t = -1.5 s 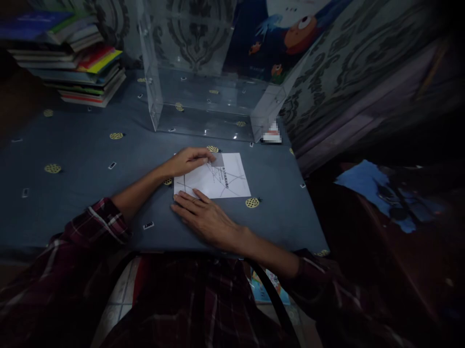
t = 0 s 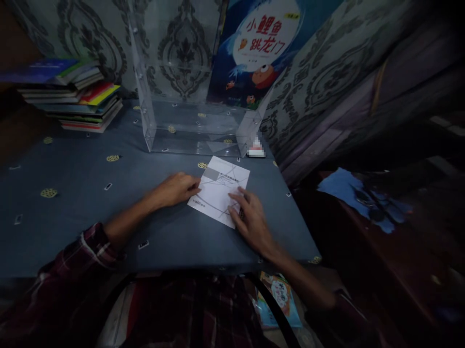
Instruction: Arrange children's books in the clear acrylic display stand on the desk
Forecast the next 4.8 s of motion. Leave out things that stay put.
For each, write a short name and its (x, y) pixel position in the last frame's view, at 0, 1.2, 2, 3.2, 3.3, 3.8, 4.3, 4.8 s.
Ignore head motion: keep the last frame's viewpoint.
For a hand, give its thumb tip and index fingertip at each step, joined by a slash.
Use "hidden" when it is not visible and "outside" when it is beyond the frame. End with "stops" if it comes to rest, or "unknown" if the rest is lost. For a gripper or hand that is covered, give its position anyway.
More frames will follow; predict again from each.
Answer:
white booklet with grey lines: (219, 189) (201, 188) (200, 189) (204, 186) (204, 187) (209, 187) (215, 180) (222, 163)
left hand: (199, 191)/(194, 195) (191, 175)/(192, 171) (187, 173)/(191, 165) (192, 168)/(194, 164) (192, 168)/(195, 163) (195, 167)/(197, 163) (200, 169)/(203, 166) (204, 166)/(206, 159)
right hand: (229, 209)/(225, 197) (209, 181)/(210, 167) (208, 219)/(208, 194) (223, 197)/(219, 183) (225, 193)/(220, 182) (229, 185)/(229, 183) (238, 179)/(233, 182) (251, 164)/(243, 171)

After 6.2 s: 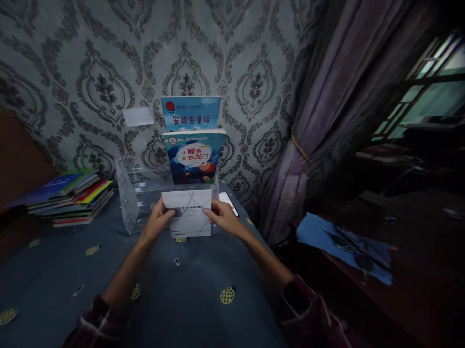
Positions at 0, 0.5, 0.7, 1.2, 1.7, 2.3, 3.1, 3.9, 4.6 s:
white booklet with grey lines: (189, 214) (189, 214) (193, 208) (196, 207) (203, 187) (199, 165) (197, 163) stops
left hand: (176, 211)/(177, 197) (175, 216)/(177, 214) unknown
right hand: (202, 210)/(201, 210) (208, 208)/(212, 213) (211, 206)/(214, 211) (216, 205)/(218, 209) (224, 179)/(215, 175) (225, 172)/(217, 160) (216, 163)/(209, 154) (214, 163)/(210, 153) (211, 166)/(208, 157)

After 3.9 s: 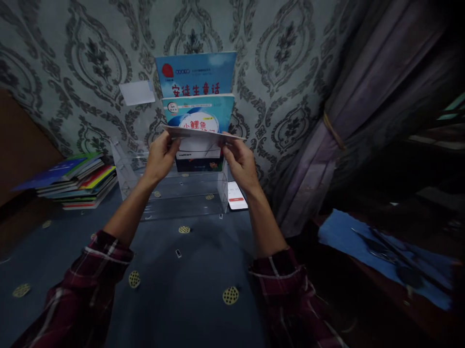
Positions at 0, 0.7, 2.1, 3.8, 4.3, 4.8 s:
left hand: (181, 139)/(182, 137) (177, 151)/(176, 151) (180, 143)/(175, 143) (176, 146)/(174, 153) stops

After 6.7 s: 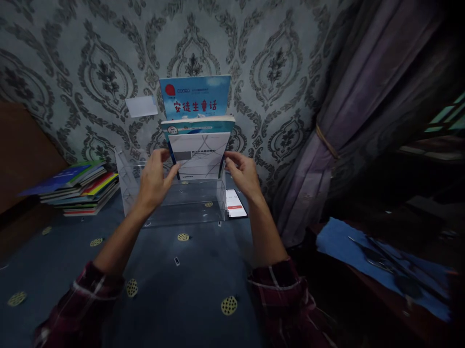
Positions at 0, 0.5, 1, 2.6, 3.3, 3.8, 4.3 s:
blue booklet: (58, 180) (58, 180) (58, 180) hidden (88, 239) (88, 239) hidden
right hand: (225, 159)/(219, 153) (224, 155)/(216, 149) (169, 269)/(159, 268) stops

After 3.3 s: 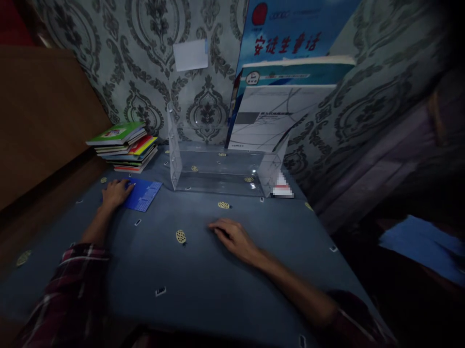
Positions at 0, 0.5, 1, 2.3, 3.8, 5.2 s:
blue booklet: (137, 193) (136, 193) hidden (170, 217) (239, 229) (238, 228)
right hand: (215, 229)/(206, 230) (215, 229)/(205, 229) (215, 230)/(205, 229) (239, 217)/(237, 207) (245, 219)/(245, 206) (249, 221)/(249, 207)

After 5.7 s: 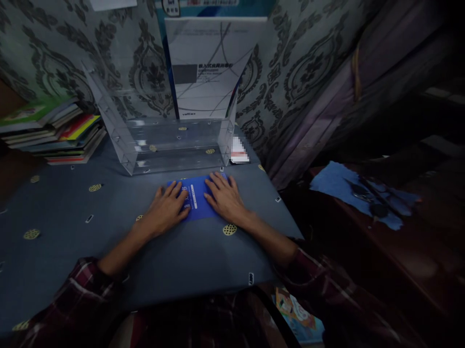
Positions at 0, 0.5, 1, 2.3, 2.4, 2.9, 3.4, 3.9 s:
blue booklet: (198, 197) (198, 198) (200, 196) (198, 199) (197, 198) (198, 201) (194, 206) (193, 207)
left hand: (187, 207)/(187, 195) (188, 204)/(187, 195) (188, 204)/(188, 194) (186, 218)/(188, 195) (185, 219)/(190, 201) (176, 198)/(184, 191) (187, 201)/(191, 190) (194, 199)/(195, 186)
right hand: (204, 194)/(201, 181) (212, 192)/(208, 180) (245, 207)/(231, 204) (209, 188)/(206, 178) (211, 190)/(209, 179) (210, 234)/(210, 220) (215, 219)/(211, 209) (195, 190)/(183, 178)

